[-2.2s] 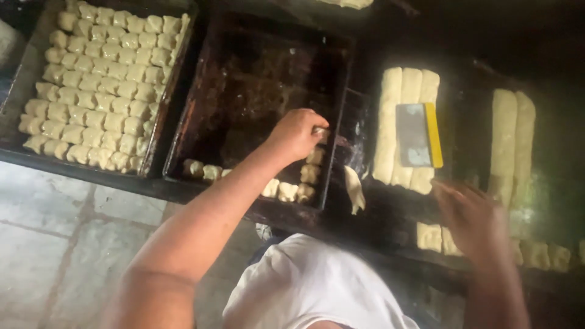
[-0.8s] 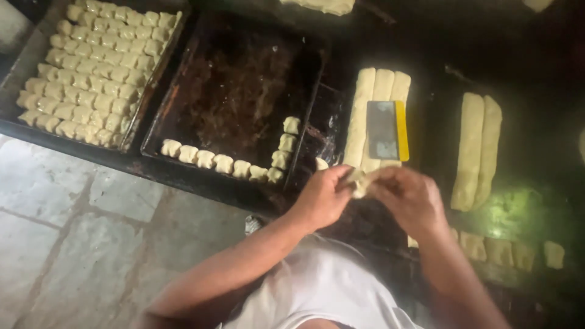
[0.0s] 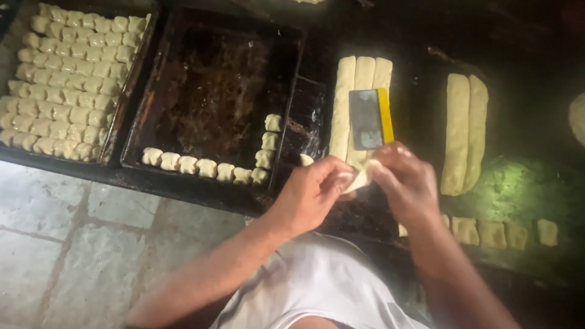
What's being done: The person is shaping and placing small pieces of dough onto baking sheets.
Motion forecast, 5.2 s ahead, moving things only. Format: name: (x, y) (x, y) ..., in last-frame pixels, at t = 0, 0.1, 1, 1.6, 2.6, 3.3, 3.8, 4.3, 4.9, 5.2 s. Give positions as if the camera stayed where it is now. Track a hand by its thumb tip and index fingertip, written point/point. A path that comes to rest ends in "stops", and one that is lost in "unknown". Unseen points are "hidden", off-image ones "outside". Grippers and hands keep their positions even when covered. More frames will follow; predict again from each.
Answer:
small dough piece: (357, 179) (348, 177) (316, 158) (300, 162) (287, 103) stops
small dough piece: (403, 228) (403, 228) (403, 228) (403, 228) (403, 228) (403, 228) (326, 159) (328, 151) (355, 179) (357, 183)
left hand: (344, 183)/(349, 176) (351, 191)/(345, 185) (322, 163)/(324, 147) (305, 165)/(313, 156) (282, 105)/(289, 94) (315, 119)/(313, 100) (330, 168)/(331, 162) (322, 162)/(319, 148) (363, 195)/(359, 187) (351, 179)/(363, 178)
right hand: (366, 174)/(365, 167) (361, 173)/(354, 161) (345, 208)/(343, 208) (319, 181)/(320, 182) (314, 110)/(307, 94) (449, 215)/(449, 203) (344, 197)/(346, 181) (348, 214)/(342, 209) (362, 177)/(362, 168) (355, 203)/(362, 186)

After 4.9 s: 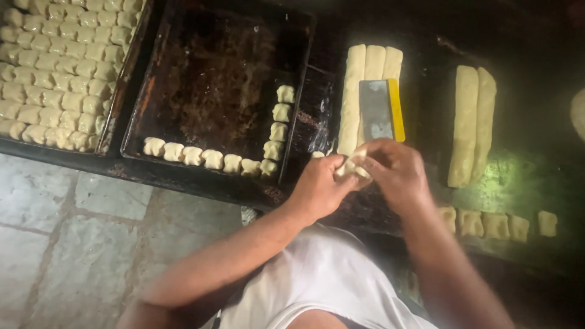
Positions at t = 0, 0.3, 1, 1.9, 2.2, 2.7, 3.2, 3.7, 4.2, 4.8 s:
small dough piece: (353, 166) (354, 170) (346, 163) (298, 75) (297, 69) (285, 75) (291, 70) stops
small dough piece: (446, 219) (446, 219) (446, 219) (446, 219) (446, 219) (446, 219) (420, 219) (322, 127) (333, 152) (354, 166)
left hand: (362, 183)/(358, 174) (350, 166)/(362, 165) (344, 174)/(343, 144) (263, 85)/(258, 63) (281, 72)/(286, 67) (281, 70)/(286, 65) (352, 178)/(353, 158) (322, 133)/(323, 119) (329, 157)/(331, 148) (366, 180)/(362, 168)
right hand: (360, 165)/(360, 156) (353, 190)/(361, 173) (347, 160)/(357, 149) (297, 68)/(301, 64) (338, 68)/(330, 50) (476, 176)/(476, 171) (425, 216)/(429, 211) (324, 160)/(324, 150) (346, 189)/(343, 175) (363, 160)/(370, 146)

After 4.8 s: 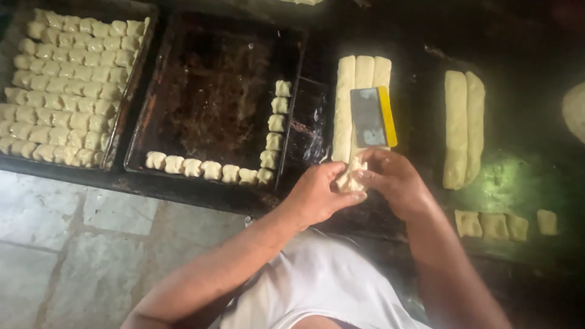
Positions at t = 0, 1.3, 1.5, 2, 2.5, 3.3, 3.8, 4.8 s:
small dough piece: (350, 178) (316, 176) (318, 176) (317, 168) (283, 146) (296, 73) (300, 80) (303, 75)
small dough piece: (468, 224) (468, 224) (468, 224) (468, 224) (468, 224) (468, 224) (468, 224) (306, 160)
left hand: (360, 193)/(356, 181) (307, 188)/(297, 194) (307, 187)/(297, 169) (312, 173)/(320, 161) (272, 153)/(268, 128) (295, 71)/(296, 62) (297, 74)/(299, 72) (322, 166)/(320, 148)
right hand: (358, 173)/(363, 159) (335, 159)/(337, 144) (331, 167)/(323, 160) (323, 195)/(327, 178) (286, 137)/(281, 126) (339, 134)/(333, 122) (495, 199)/(492, 191) (366, 204)/(364, 198)

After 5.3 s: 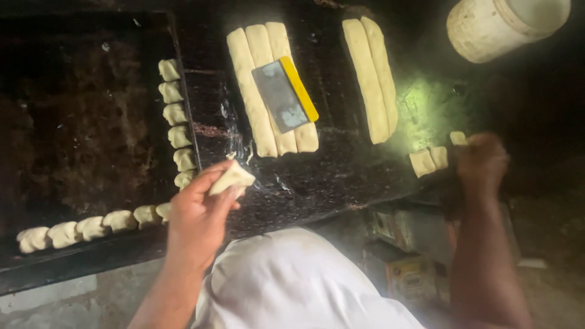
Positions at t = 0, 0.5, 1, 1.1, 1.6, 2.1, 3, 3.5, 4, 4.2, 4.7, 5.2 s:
small dough piece: (232, 179) (262, 165) (277, 170) (278, 175) (262, 174) (265, 177) (240, 166) (237, 143) (165, 49) (167, 48) (157, 53) (157, 53)
small dough scrap: (459, 139) (381, 166) (279, 202) stops
left hand: (235, 188)/(235, 170) (255, 171)/(252, 163) (273, 187)/(273, 178) (275, 190)/(273, 181) (242, 181)/(248, 169) (252, 204)/(238, 175) (191, 193)/(149, 148) (99, 205)/(83, 178) (71, 216)/(61, 198) (65, 218)/(42, 207) (67, 219)/(47, 207) (184, 192)/(179, 175)
right hand: (461, 145)/(470, 143) (275, 206)/(269, 198) (282, 170)/(284, 160) (277, 172)/(280, 159) (270, 194)/(262, 189) (256, 173)/(256, 166) (236, 158)/(227, 142) (221, 151)/(228, 140) (163, 50)/(154, 34) (168, 50)/(157, 36) (175, 38)/(160, 15) (431, 145)/(426, 133)

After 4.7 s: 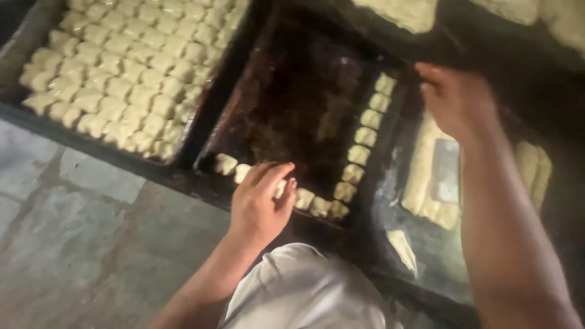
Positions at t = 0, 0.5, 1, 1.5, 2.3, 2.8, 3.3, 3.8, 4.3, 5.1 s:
small dough piece: (547, 303) (547, 303) (466, 278) (440, 256) (423, 240) (388, 225) (358, 213) (332, 202) (322, 200) (306, 179)
small dough piece: (560, 309) (560, 309) (560, 309) (560, 309) (560, 309) (560, 309) (560, 309) (560, 309) (560, 309) (553, 321)
left hand: (293, 181)/(291, 166) (373, 210)/(381, 196) (471, 285)/(473, 266) (441, 249)/(447, 242) (432, 249)/(439, 235) (407, 242)/(398, 198) (319, 189)/(320, 167) (313, 190)/(313, 170) (320, 200)/(329, 193) (411, 225)/(419, 210)
right hand: (424, 91)/(422, 70) (551, 287)/(548, 272) (479, 281)/(476, 265) (442, 272)/(455, 262) (430, 267)/(448, 252) (415, 244)/(414, 225) (385, 224)/(386, 210) (346, 207)/(347, 190) (410, 219)/(409, 207) (537, 315)/(544, 317)

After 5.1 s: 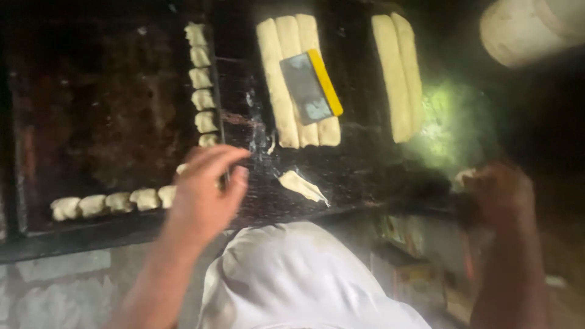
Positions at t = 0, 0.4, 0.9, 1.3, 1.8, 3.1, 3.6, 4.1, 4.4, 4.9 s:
small dough piece: (464, 180) (291, 171) (277, 173) (294, 182) (284, 174) (244, 182) (226, 178) (222, 174) (113, 188) (111, 193)
left hand: (245, 171)/(246, 153) (291, 174)/(290, 164) (283, 172)/(282, 167) (293, 187)/(297, 175) (293, 175)/(303, 165) (264, 181)/(267, 165) (202, 169)/(165, 128) (71, 202)/(62, 184) (82, 194)/(69, 177) (141, 187)/(148, 182)
right hand: (458, 180)/(465, 178) (318, 185)/(316, 175) (315, 210)/(305, 192) (320, 176)/(320, 168) (302, 181)/(303, 171) (280, 191)/(273, 189) (251, 165)/(249, 143) (249, 167)/(249, 155) (164, 174)/(164, 160) (217, 151)/(214, 140)

